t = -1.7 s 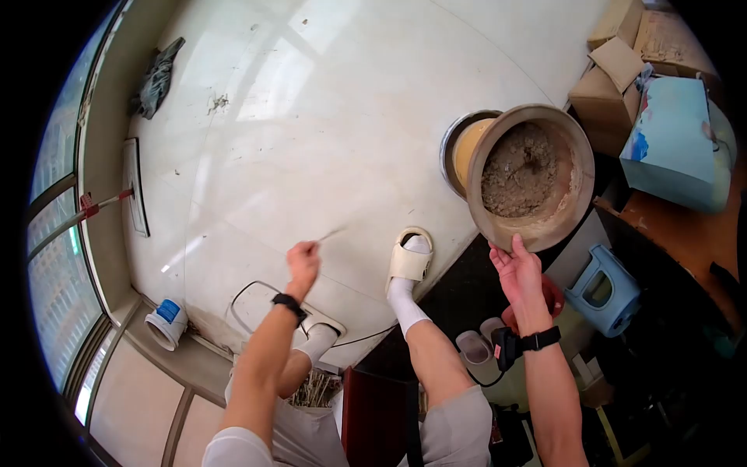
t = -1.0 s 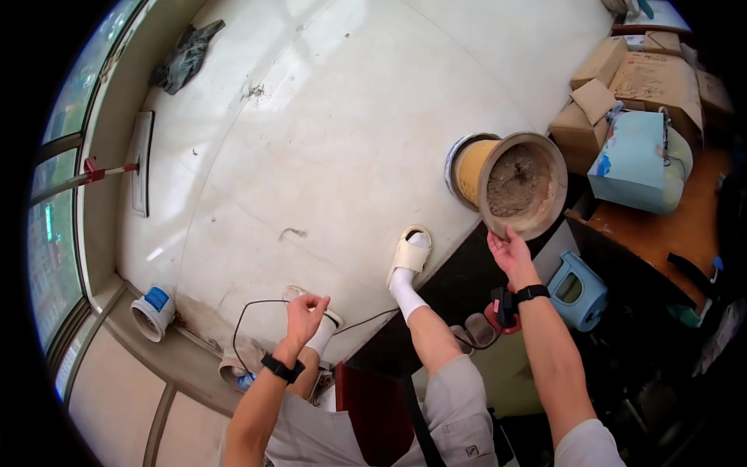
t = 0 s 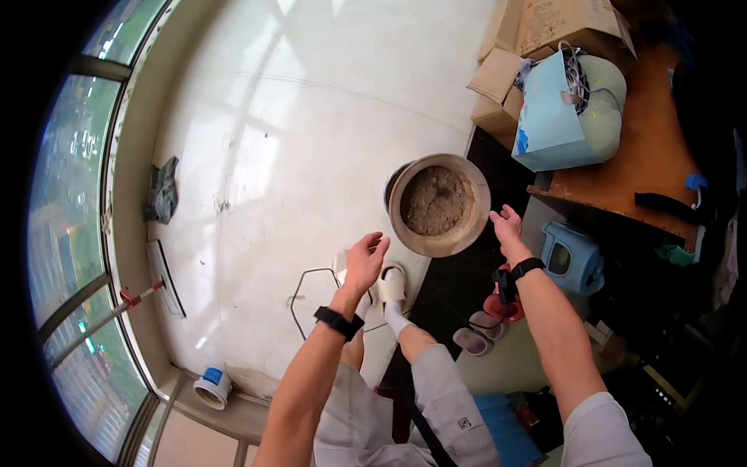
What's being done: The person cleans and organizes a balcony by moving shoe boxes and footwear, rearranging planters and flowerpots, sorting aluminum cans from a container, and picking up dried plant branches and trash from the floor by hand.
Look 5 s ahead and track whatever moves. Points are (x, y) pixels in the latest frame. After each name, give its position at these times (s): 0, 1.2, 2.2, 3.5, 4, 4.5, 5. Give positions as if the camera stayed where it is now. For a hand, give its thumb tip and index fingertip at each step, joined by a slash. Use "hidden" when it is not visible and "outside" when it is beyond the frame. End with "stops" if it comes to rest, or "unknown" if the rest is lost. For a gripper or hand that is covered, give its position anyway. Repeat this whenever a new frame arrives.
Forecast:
yellow flowerpot with soil: (439, 204) (502, 243) (521, 211) stops
scalloped flowerpot saucer: (399, 187) (399, 187) (399, 187) (343, 214) (358, 163) (407, 116) (404, 109)
left hand: (386, 241)/(379, 237) (490, 247)/(466, 241) (512, 208)/(492, 202) (339, 244)/(340, 244) (366, 192)/(366, 191) (410, 139)/(409, 140) (476, 167)/(469, 173)
right hand: (491, 212)/(504, 205) (547, 249)/(546, 238) (554, 220)/(551, 213) (491, 274)/(487, 261) (492, 268)/(489, 254) (531, 242)/(528, 226) (563, 233)/(567, 230)

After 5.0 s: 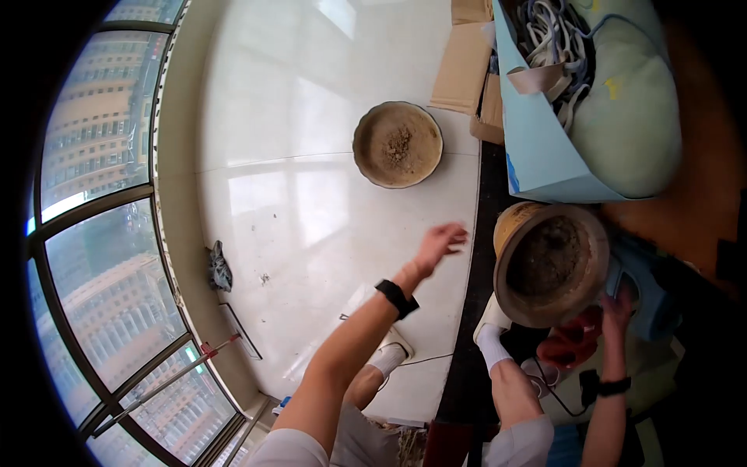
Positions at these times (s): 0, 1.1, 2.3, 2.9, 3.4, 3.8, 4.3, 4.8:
yellow flowerpot with soil: (550, 263) (363, 296) (382, 143) (389, 132) stops
left hand: (458, 223)/(462, 226) (298, 307)/(302, 305) (325, 157)/(327, 166) (258, 236)/(270, 242) outside outside outside outside
right hand: (606, 294)/(618, 282) (416, 314)/(435, 316) (416, 105)/(427, 101) (428, 160)/(434, 164) (334, 233)/(371, 253) (248, 415)/(268, 421) (231, 448)/(239, 446) (252, 447)/(256, 442)

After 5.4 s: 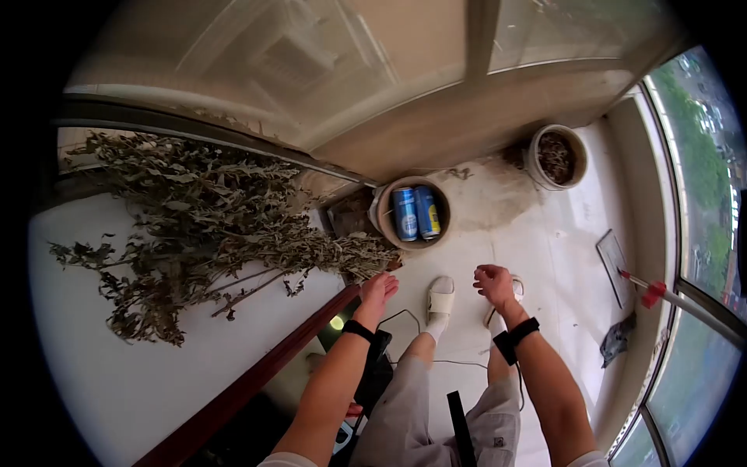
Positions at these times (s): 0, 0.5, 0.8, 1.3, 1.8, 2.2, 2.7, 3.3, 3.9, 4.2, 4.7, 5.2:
clay pot holding two blue cans: (413, 212) (414, 213) (415, 214) (477, 299) (511, 410) (473, 443) (465, 454) (486, 455) (508, 462) outside outside outside
translucent plastic bag: (384, 210) (384, 210) (377, 209) (450, 268) (510, 346) (493, 395) (470, 417) (492, 407) (521, 407) (521, 420) (533, 456) (525, 461)
left hand: (386, 272)/(390, 274) (390, 236)/(393, 239) (395, 238)/(396, 236) (439, 316)/(440, 312) (486, 396)/(486, 382) (473, 409)/(471, 388) (483, 420)/(489, 408) (508, 435)/(508, 430) (528, 464)/(528, 461) outside outside outside
right hand: (476, 273)/(476, 272) (441, 221)/(448, 217) (445, 225)/(443, 218) (505, 327)/(500, 319) (507, 435)/(509, 427) outside/(477, 466) outside outside/(468, 464) (472, 462)/(474, 458) outside/(481, 466) outside outside

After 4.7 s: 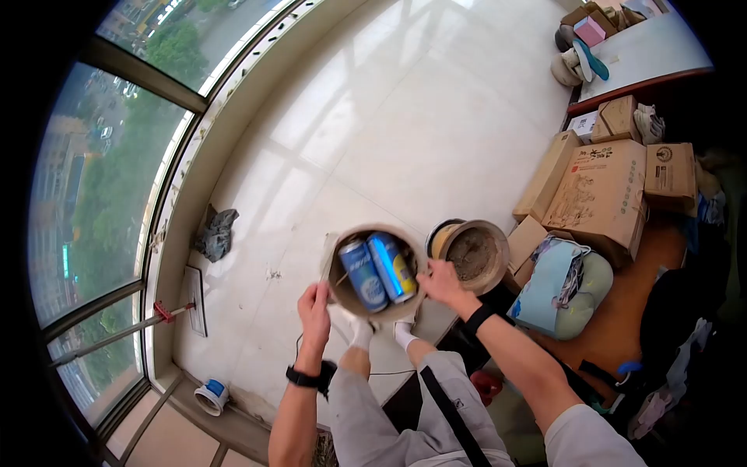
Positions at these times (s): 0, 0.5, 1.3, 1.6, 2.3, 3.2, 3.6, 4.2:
clay pot holding two blue cans: (376, 272) (446, 160) (474, 177) (479, 180) (493, 196) stops
translucent plastic bag: (337, 253) (415, 145) (449, 157) (451, 157) (457, 165) (469, 167) (475, 171) (478, 181)
left hand: (324, 283)/(329, 297) (417, 143)/(414, 157) (459, 155)/(454, 165) (462, 156)/(457, 165) (469, 175)/(464, 178) (483, 169)/(479, 178) (488, 174)/(485, 182) (494, 186)/(489, 193)
right hand: (421, 276)/(423, 270) (475, 182)/(474, 181) (494, 197)/(491, 200) (500, 207)/(493, 206) (513, 210)/(511, 209) (521, 188)/(523, 197) (525, 194)/(522, 198) (528, 204)/(523, 203)

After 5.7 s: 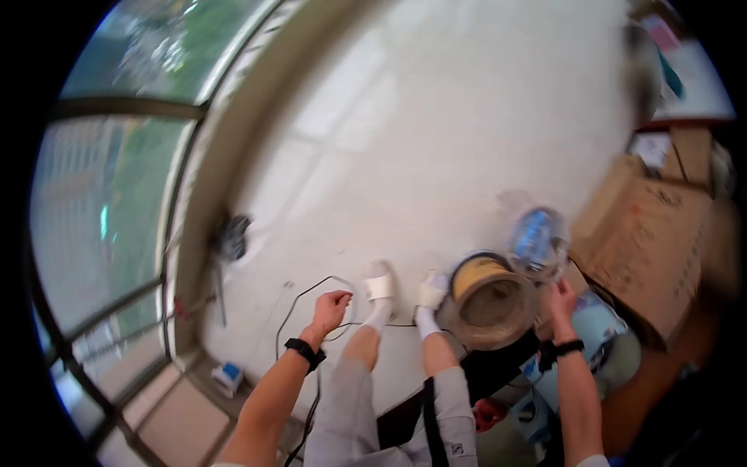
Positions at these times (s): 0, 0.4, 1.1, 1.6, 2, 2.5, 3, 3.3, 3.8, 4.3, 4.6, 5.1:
white bucket with blue label: (226, 377) (226, 377) (226, 377) (226, 377) (226, 377) (226, 377) (227, 380) (231, 382) (315, 346) (426, 261) (448, 249) (450, 253)
left hand: (349, 297)/(351, 295) (298, 402)/(300, 405) outside outside (261, 463)/(263, 461) (297, 465)/(301, 463) (282, 466)/(286, 465) (267, 460)/(271, 459) (295, 462)/(300, 462) outside outside outside
right hand: (552, 285)/(559, 279) (474, 356)/(474, 344) (366, 434)/(372, 424) (237, 426)/(241, 420) (216, 404)/(220, 400) (222, 385)/(225, 377) (223, 384)/(223, 380) (228, 394)/(228, 386) (321, 382)/(324, 369) (428, 297)/(425, 289) (445, 284)/(441, 277) (385, 367)/(389, 356)

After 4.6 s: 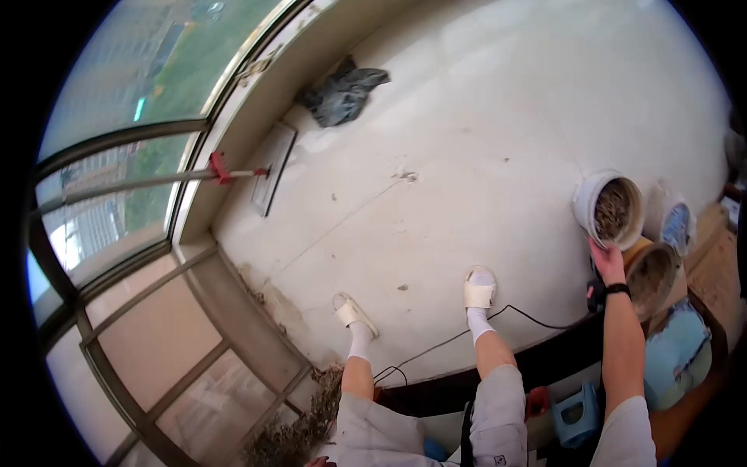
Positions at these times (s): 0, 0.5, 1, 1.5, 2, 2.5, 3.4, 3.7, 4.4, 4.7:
bundle of dried branches: (298, 430) (298, 430) (298, 430) (270, 458) (273, 460) (275, 466) (300, 455) outside (338, 451) (329, 435)
left hand: (324, 458)/(328, 457) (338, 461)/(346, 461) (287, 461)/(297, 465) (277, 440)/(300, 450) (278, 438)/(299, 447) (283, 440)/(297, 450) (308, 447)/(315, 446) outside (354, 463)/(357, 461) (334, 435)/(340, 432)
right hand: (605, 242)/(599, 234) (558, 314)/(554, 302) (416, 377)/(426, 360) (348, 395)/(359, 381) (329, 390)/(341, 377) (332, 401)/(343, 389) (287, 421)/(294, 412) (307, 421)/(315, 412) (294, 409)/(301, 400) (295, 399)/(301, 391)

